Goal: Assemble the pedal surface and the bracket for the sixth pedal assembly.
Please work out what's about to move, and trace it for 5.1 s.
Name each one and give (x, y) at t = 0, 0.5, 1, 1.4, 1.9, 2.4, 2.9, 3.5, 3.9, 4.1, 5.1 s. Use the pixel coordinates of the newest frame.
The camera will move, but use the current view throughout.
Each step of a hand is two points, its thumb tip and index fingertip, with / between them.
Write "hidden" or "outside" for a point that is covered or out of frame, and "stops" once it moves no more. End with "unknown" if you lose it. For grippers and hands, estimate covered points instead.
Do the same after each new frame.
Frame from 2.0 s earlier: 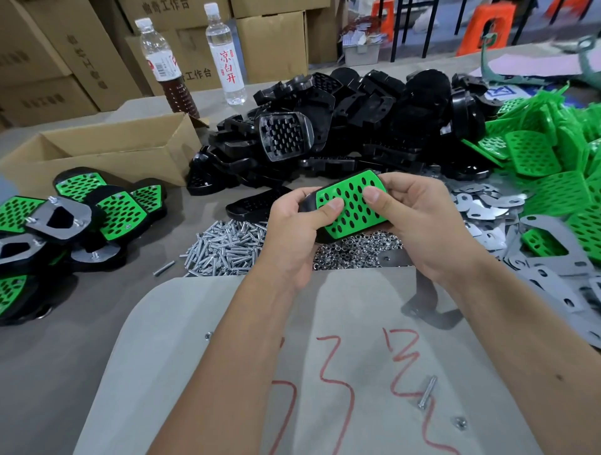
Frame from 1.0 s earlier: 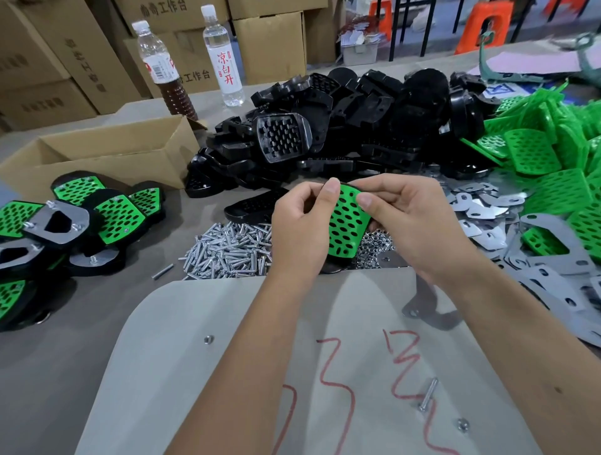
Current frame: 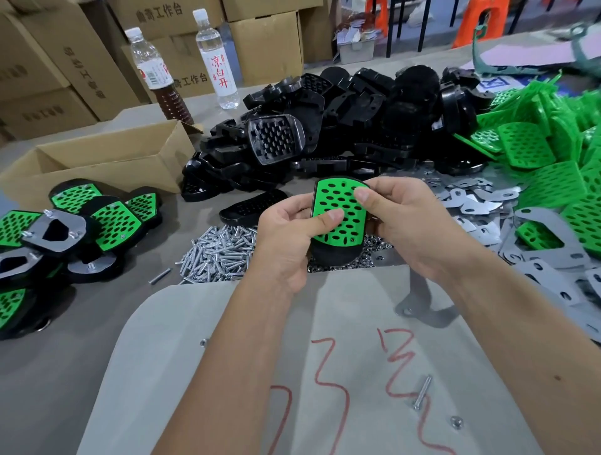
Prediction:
green perforated pedal plate: (339, 212) (350, 183) (365, 212) (346, 192) (356, 199) (353, 205) (352, 203) (343, 199) (344, 199) (350, 191) (247, 184)
black plastic pedal base: (338, 220) (346, 190) (359, 219) (339, 195) (347, 202) (345, 208) (345, 205) (336, 201) (338, 202) (341, 195) (240, 181)
left hand: (342, 220)/(331, 200) (343, 202)/(337, 199) (361, 219)/(356, 216) (330, 203)/(328, 194) (340, 207)/(339, 192) (339, 208)/(339, 192) (336, 208)/(339, 195) (327, 206)/(328, 195) (327, 204)/(332, 195) (329, 197)/(334, 186) (238, 168)/(234, 172)
right hand: (358, 191)/(343, 198) (373, 174)/(364, 177) (371, 164)/(364, 200) (353, 199)/(366, 174) (358, 189)/(355, 188) (366, 166)/(355, 196) (370, 163)/(359, 197) (366, 182)/(351, 203) (373, 181)/(345, 191) (375, 176)/(350, 181) (285, 262)/(300, 262)

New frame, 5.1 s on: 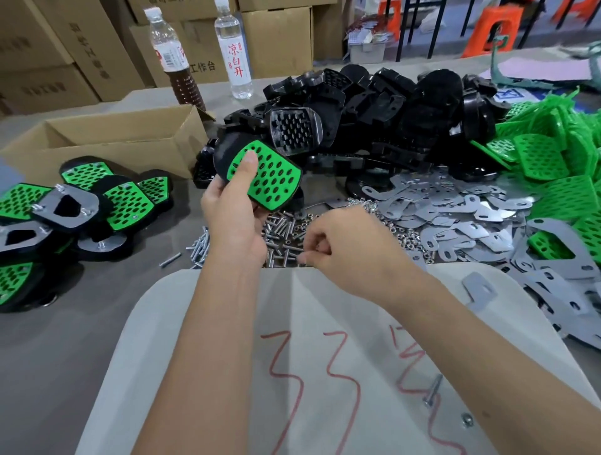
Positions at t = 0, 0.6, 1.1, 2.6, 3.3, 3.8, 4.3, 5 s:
green perforated pedal plate: (264, 174) (308, 201) (339, 218) (346, 226) (326, 216) (275, 195) (290, 205) (354, 207)
black plastic pedal base: (257, 171) (304, 192) (337, 208) (342, 216) (323, 206) (273, 188) (288, 197) (351, 197)
left hand: (257, 158)/(251, 162) (306, 175)/(309, 175) (348, 185)/(346, 194) (335, 181)/(325, 214) (330, 172)/(336, 189) (268, 149)/(277, 170) (297, 173)/(297, 183) (339, 202)/(347, 183)
right hand: (297, 255)/(311, 256) (355, 198)/(353, 190) (367, 183)/(370, 181) (363, 193)/(365, 202) (405, 163)/(377, 182) (357, 197)/(355, 217) (329, 223)/(317, 217) (357, 176)/(362, 178)

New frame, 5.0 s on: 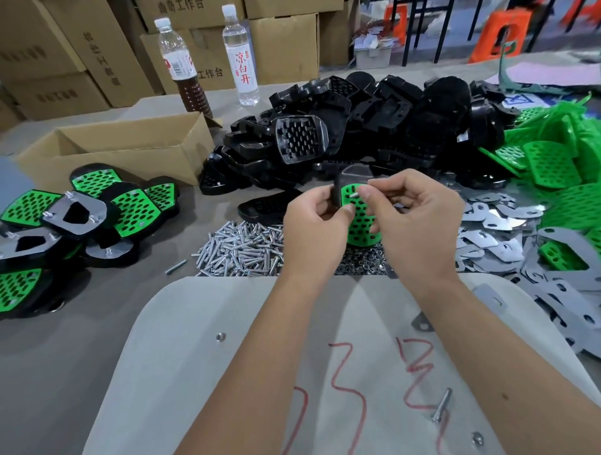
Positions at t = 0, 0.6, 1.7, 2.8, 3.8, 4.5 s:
green perforated pedal plate: (361, 215) (363, 219) (300, 200) (317, 197) (320, 167) (334, 180)
black plastic pedal base: (358, 205) (359, 209) (296, 191) (314, 191) (314, 160) (330, 171)
silver screw: hidden hidden (304, 173) (317, 171) (318, 138) (340, 152)
silver screw: (354, 195) (356, 193) hidden hidden (292, 156) (319, 161)
silver screw: hidden hidden hidden (361, 186) (350, 187) (346, 206)
left hand: (346, 210)/(354, 191) (351, 213)/(357, 195) (290, 173)/(286, 185) (299, 182)/(295, 182) (327, 206)/(293, 153) (345, 217)/(311, 158)
right hand: (363, 185)/(369, 187) (366, 184)/(370, 190) (360, 191)/(357, 209) (363, 193)/(352, 181) (366, 181)/(364, 186) (355, 202)/(358, 209)

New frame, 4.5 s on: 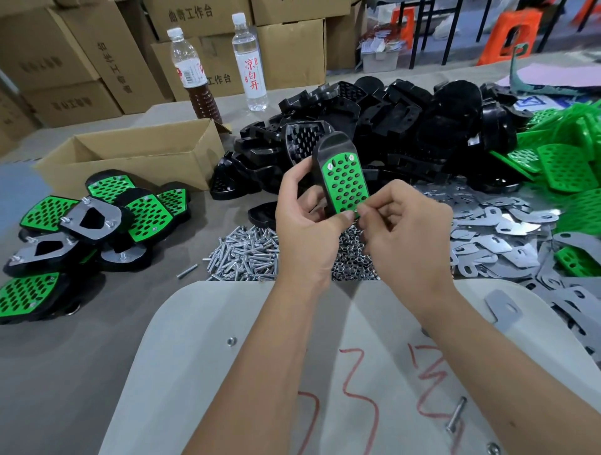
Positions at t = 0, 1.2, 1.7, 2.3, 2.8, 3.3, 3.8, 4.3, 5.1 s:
black plastic pedal base: (341, 175) (361, 218) (354, 222) (359, 224) (355, 226) (355, 218) (358, 218) (358, 192) (348, 197)
silver screw: (351, 157) hidden hidden hidden hidden hidden hidden (347, 215) (333, 219)
silver screw: (330, 166) hidden hidden hidden hidden hidden hidden (335, 185) (328, 187)
silver screw: (357, 210) (362, 248) (357, 249) (359, 220) (361, 196) (357, 194) (369, 196) (393, 180) (384, 192)
left hand: (356, 221)/(322, 163) (350, 191)/(357, 192) (344, 189)/(353, 200) (351, 192)/(353, 207) (346, 187)/(350, 202) (345, 186)/(354, 193) (354, 192)/(360, 194) (341, 201)/(349, 194) (334, 198)/(337, 192)
right hand: (366, 206)/(369, 214) (388, 175)/(360, 188) (371, 188)/(353, 194) (366, 204)/(352, 189) (359, 202)/(355, 187) (365, 208)/(358, 192) (370, 202)/(360, 187) (385, 192)/(380, 191) (378, 204)/(372, 198)

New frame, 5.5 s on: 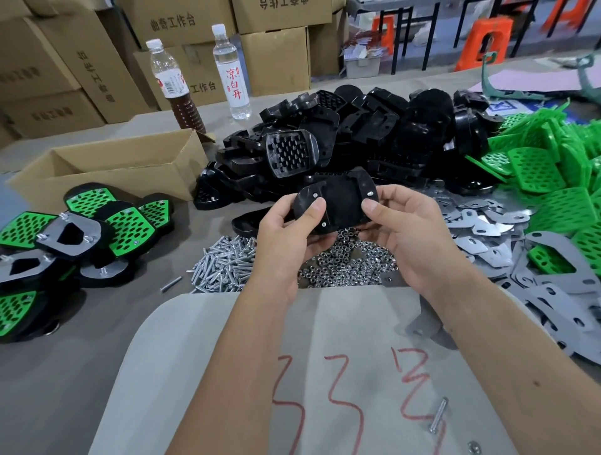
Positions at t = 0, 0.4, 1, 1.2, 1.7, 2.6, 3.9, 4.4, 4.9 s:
black plastic pedal base: (335, 201) (337, 199) (339, 204) (334, 207) (334, 208) (340, 199) (353, 213) (349, 214) (339, 218)
silver screw: (324, 224) (329, 220) (325, 224) (318, 224) (319, 225) (318, 202) (335, 194) (332, 196) (320, 201)
silver screw: (316, 194) (322, 189) (328, 193) (325, 192) (325, 193) (330, 176) (368, 193) (365, 195) (351, 198)
silver screw: (370, 193) (375, 192) (378, 210) (373, 216) (370, 217) (373, 209) (353, 247) (353, 250) (344, 252)
left hand: (322, 202)/(323, 197) (323, 206)/(325, 192) (328, 208)/(329, 194) (323, 206)/(326, 192) (320, 206)/(323, 193) (308, 195)/(312, 198) (328, 206)/(339, 203) (328, 209)/(337, 211) (322, 209)/(328, 209)
right hand: (364, 206)/(360, 201) (368, 206)/(362, 202) (376, 188)/(354, 188) (372, 196)/(352, 197) (368, 203)/(358, 203) (369, 196)/(369, 206) (358, 213)/(356, 202) (355, 214)/(356, 205) (342, 215)/(373, 205)

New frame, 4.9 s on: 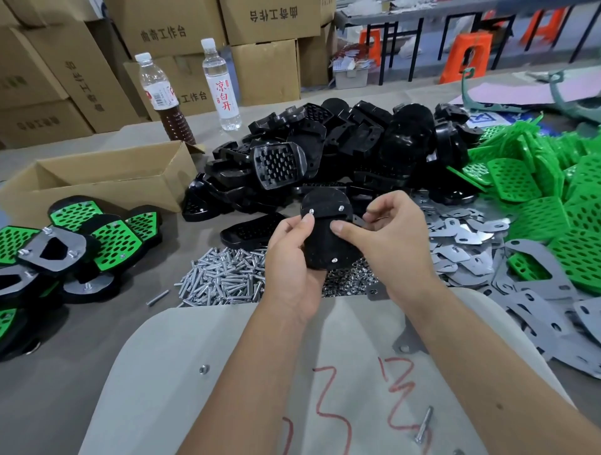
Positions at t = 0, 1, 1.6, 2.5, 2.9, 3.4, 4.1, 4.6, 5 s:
black plastic pedal base: (330, 228) (536, 244) (418, 221) (330, 224) (327, 226) (326, 227) (325, 226) (319, 224) (319, 228)
silver screw: (311, 211) (519, 214) (400, 197) hidden hidden (317, 210) (315, 210) (307, 209) (309, 210)
silver screw: (341, 208) (566, 219) (436, 197) hidden hidden (342, 206) (340, 209) (333, 206) (334, 208)
silver screw: (334, 261) (539, 275) (420, 250) hidden hidden hidden (334, 262) (327, 258) (326, 259)
flat silver metal bracket: hidden hidden (506, 192) (344, 224) (342, 228) (341, 228) (338, 230) (331, 228) (332, 230)
left hand: (312, 219)/(318, 219) (521, 223)/(526, 219) (399, 202)/(409, 208) (311, 215)/(316, 219) (306, 216)/(315, 221) (300, 214)/(312, 221) (299, 208)/(310, 220) (292, 215)/(302, 221) (294, 215)/(305, 222)
right hand: (332, 224)/(362, 214) (595, 310)/(593, 295) (508, 182)/(517, 162) (348, 216)/(351, 215) (345, 218)/(352, 223) (342, 218)/(350, 225) (338, 222)/(347, 233) (334, 231)/(341, 230) (335, 232)/(346, 231)

